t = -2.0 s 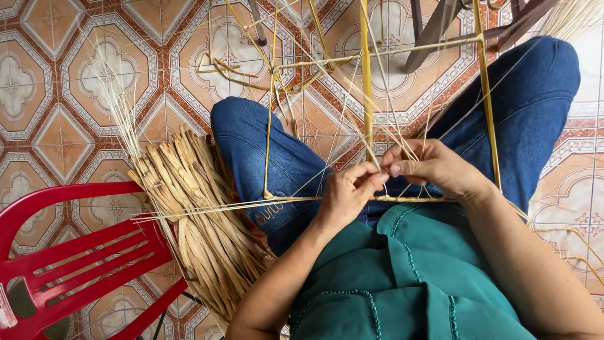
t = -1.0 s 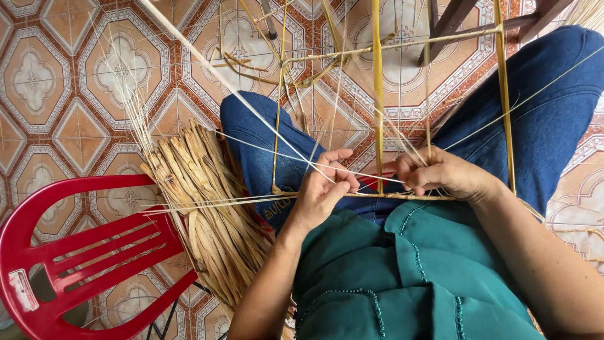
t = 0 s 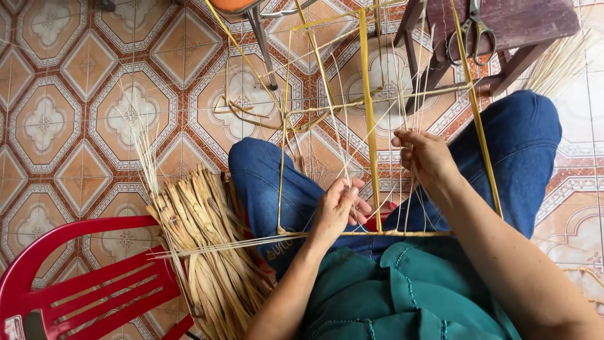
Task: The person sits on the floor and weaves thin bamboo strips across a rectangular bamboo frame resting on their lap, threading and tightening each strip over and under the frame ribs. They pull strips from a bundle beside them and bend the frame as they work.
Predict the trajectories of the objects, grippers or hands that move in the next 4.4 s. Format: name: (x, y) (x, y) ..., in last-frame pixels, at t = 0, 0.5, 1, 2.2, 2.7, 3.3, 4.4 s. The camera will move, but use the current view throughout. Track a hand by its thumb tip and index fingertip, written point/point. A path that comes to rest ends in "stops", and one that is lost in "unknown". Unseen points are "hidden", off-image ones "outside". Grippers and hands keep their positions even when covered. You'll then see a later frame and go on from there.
thin pale bamboo weaving strips: (382, 137) (385, 133) (400, 136) (382, 163) (387, 156) (385, 140) (381, 145)
left hand: (354, 188)/(362, 186) (364, 184)/(370, 183) (394, 182)/(392, 186) (347, 176)/(359, 190) (361, 179)/(365, 190) (371, 177)/(378, 191) (387, 181)/(384, 193)
right hand: (405, 132)/(399, 134) (397, 128)/(393, 128) (404, 117)/(401, 113) (411, 204)/(403, 207) (432, 169)/(423, 172) (381, 107)/(377, 104) (472, 60)/(482, 58)

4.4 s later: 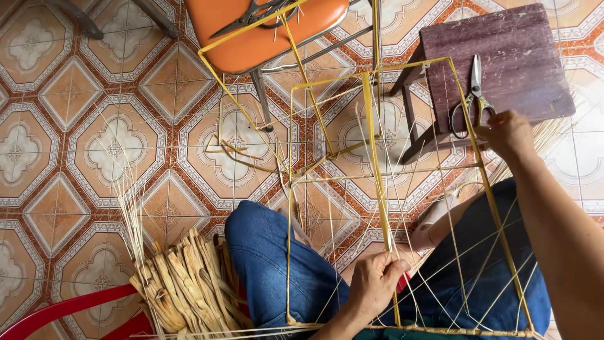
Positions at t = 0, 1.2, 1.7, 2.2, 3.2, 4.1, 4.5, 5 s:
metal scissors: (474, 98) (445, 75) (398, 70) (509, 62) (496, 100) stops
thin pale bamboo weaving strips: (396, 217) (388, 219) (393, 217) (392, 220) (389, 235) (397, 252) (382, 247) (383, 235)
left hand: (405, 261)/(400, 272) (403, 266)/(398, 277) (408, 265)/(404, 272) (406, 267)/(402, 276) (394, 261)/(397, 261) (370, 292)/(371, 287) (380, 264)/(382, 263) (385, 258)/(388, 257)
right hand: (483, 123)/(492, 120) (449, 76)/(440, 81) (393, 69)/(405, 88) (496, 75)/(503, 68) (403, 303)/(401, 284) (435, 293)/(425, 285) (416, 299)/(411, 283) (399, 279)/(398, 271)

